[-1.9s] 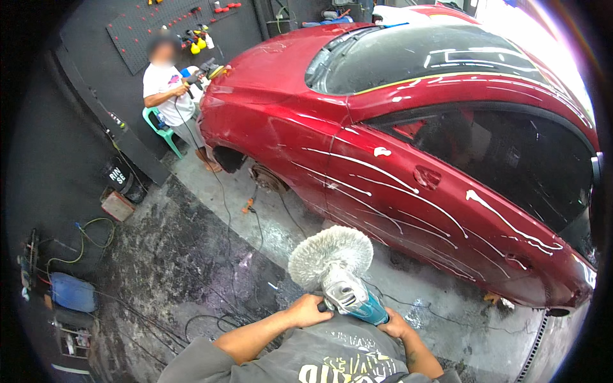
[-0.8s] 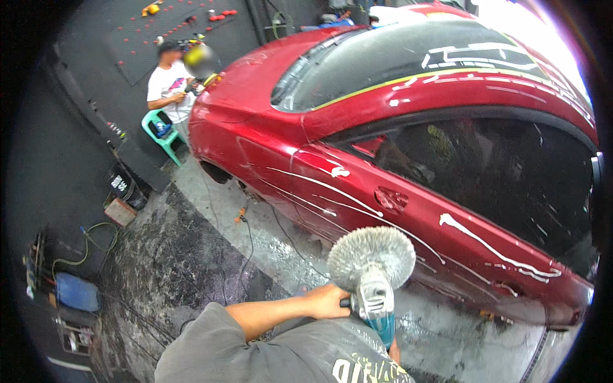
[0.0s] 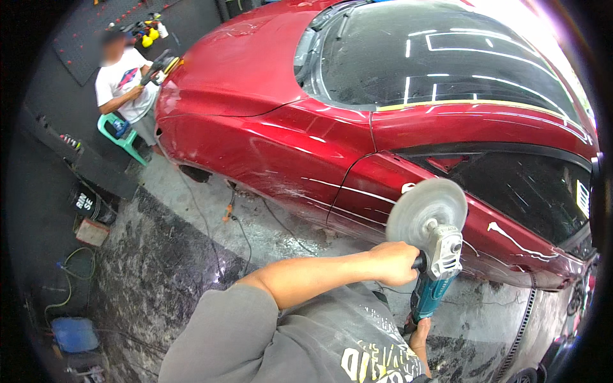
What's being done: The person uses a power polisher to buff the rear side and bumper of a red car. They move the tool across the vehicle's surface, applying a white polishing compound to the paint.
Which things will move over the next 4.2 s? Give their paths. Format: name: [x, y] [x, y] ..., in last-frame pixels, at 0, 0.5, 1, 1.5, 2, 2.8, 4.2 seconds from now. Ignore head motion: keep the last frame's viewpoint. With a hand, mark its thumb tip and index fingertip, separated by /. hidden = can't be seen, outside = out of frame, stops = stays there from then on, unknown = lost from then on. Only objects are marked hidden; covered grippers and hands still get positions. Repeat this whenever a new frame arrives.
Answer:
teal power polisher with white wool pad: [439, 251] [357, 229] [451, 254] [398, 226] [489, 251] [459, 222] [358, 229]
left hand: [411, 274]/[408, 263] [337, 253]/[339, 248] [434, 280]/[435, 269] [379, 260]/[376, 255] [485, 263]/[479, 265] [433, 227]/[429, 234] [334, 274]/[336, 255]
right hand: [426, 317]/[416, 310] [398, 309]/[405, 292] [467, 325]/[460, 318] [435, 311]/[434, 302] [506, 344]/[510, 332] [489, 334]/[494, 319] [413, 303]/[425, 285]

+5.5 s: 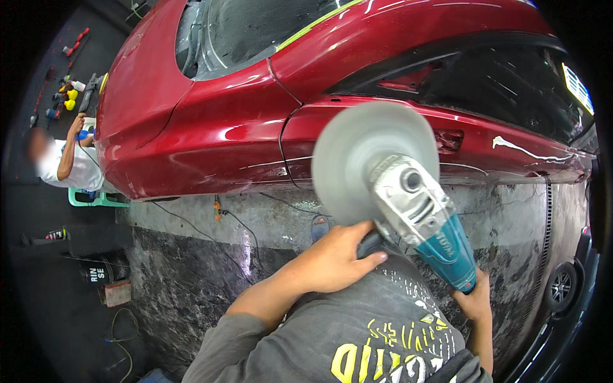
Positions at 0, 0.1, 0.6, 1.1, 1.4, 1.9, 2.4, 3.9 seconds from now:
teal power polisher with white wool pad: [402, 199] [381, 198] [290, 203] [409, 204] [344, 206] [301, 203] [399, 205] [273, 209]
left hand: [384, 258]/[380, 228] [360, 257]/[354, 227] [274, 252]/[269, 242] [397, 256]/[390, 230] [325, 263]/[316, 246] [280, 256]/[273, 244] [385, 259]/[376, 235] [248, 257]/[243, 251]
right hand: [450, 288]/[456, 263] [445, 290]/[446, 262] [399, 264]/[402, 234] [480, 276]/[469, 262] [443, 277]/[437, 258] [396, 285]/[410, 246] [453, 288]/[459, 268] [376, 271]/[378, 228]

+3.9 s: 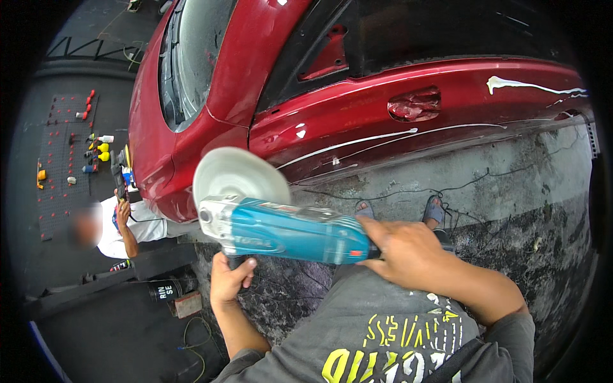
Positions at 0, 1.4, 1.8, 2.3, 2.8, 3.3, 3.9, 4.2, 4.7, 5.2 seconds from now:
teal power polisher with white wool pad: [261, 220] [376, 184] [517, 158] [471, 157] [484, 155] [550, 145] [512, 144] [557, 129] hidden [572, 120]
left hand: [254, 261]/[251, 257] [358, 242]/[356, 230] [518, 206]/[515, 182] [476, 210]/[465, 193] [496, 207]/[484, 192] [568, 204]/[553, 186] [517, 229]/[495, 209] [577, 189]/[556, 181] unknown
right hand: [367, 265]/[366, 220] [445, 250]/[453, 227] [498, 232]/[504, 222] [501, 229]/[506, 214] [517, 221]/[519, 204] [581, 225]/[582, 201] [584, 243]/[581, 186] unknown

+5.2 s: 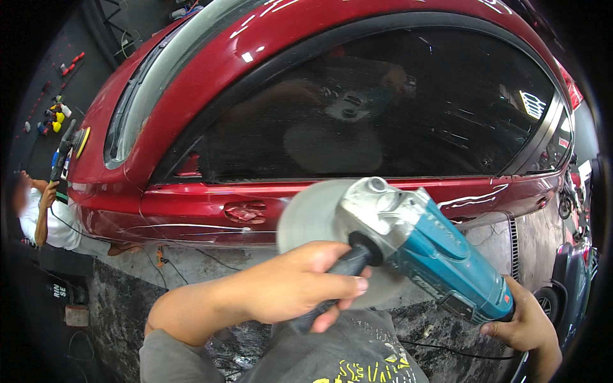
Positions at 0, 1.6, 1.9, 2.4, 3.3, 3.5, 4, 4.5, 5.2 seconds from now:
teal power polisher with white wool pad: [393, 237] [269, 259] [303, 247] [356, 250] [319, 244] [296, 231] [225, 204] [331, 209] [455, 204]
left hand: [368, 283]/[370, 278] [263, 316]/[259, 298] [276, 304]/[277, 283] [274, 323]/[276, 312] [245, 301]/[253, 239] [228, 294]/[232, 230] [156, 263]/[157, 210] [231, 270]/[238, 211] [371, 270]/[384, 209]
right hand: [477, 335]/[488, 283] [334, 319]/[343, 284] [316, 326]/[348, 272] [332, 283]/[354, 260] [313, 259]/[322, 239] [282, 251]/[304, 227] [173, 245]/[209, 213] [291, 252]/[316, 220] [451, 238]/[445, 210]

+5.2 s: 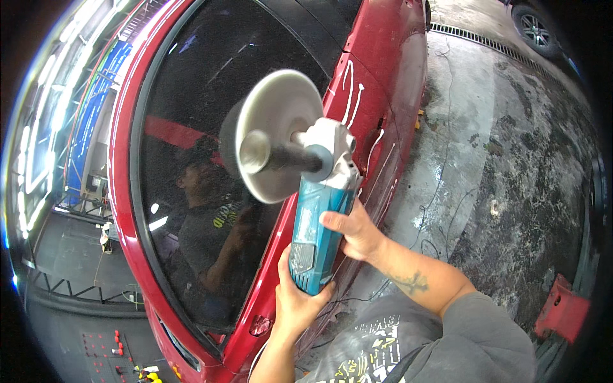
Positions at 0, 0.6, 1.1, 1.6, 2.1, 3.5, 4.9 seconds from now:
teal power polisher with white wool pad: [314, 177] [338, 224] [374, 119] [364, 129] [330, 219] [383, 120] [358, 134]
left hand: [334, 287]/[289, 251] [359, 316]/[324, 283] [396, 212]/[363, 184] [412, 217]/[364, 196] [364, 304]/[327, 282] [421, 202]/[376, 185] [408, 227]/[365, 212]
right hand: [321, 221]/[313, 194] [339, 252]/[348, 226] [379, 125]/[383, 114] [373, 137]/[375, 124] [330, 257]/[346, 224] [397, 125]/[389, 119] [365, 144]/[360, 128]

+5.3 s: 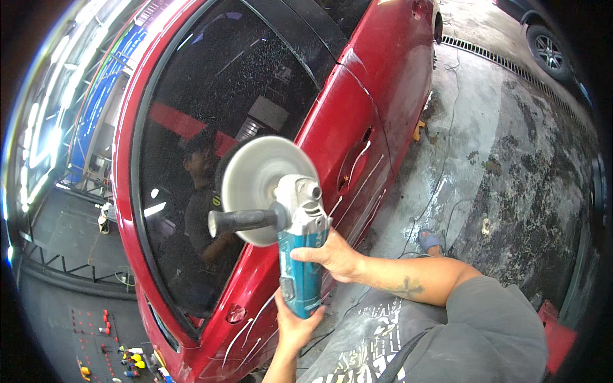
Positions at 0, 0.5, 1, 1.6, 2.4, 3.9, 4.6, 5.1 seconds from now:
teal power polisher with white wool pad: [292, 218] [289, 176] [337, 90] [322, 131] [318, 130] [369, 132] [326, 201] [342, 173]
left hand: [324, 307]/[287, 284] [300, 279]/[259, 247] [350, 192]/[302, 158] [347, 234]/[295, 203] [340, 238]/[290, 205] [377, 224]/[347, 194] [349, 291]/[317, 265] [365, 259]/[333, 238]
right hand: [293, 252]/[290, 228] [303, 215]/[286, 196] [362, 100]/[335, 98] [348, 145]/[324, 133] [337, 149]/[318, 136] [369, 142]/[370, 131] [321, 225]/[334, 198] [339, 184]/[352, 168]

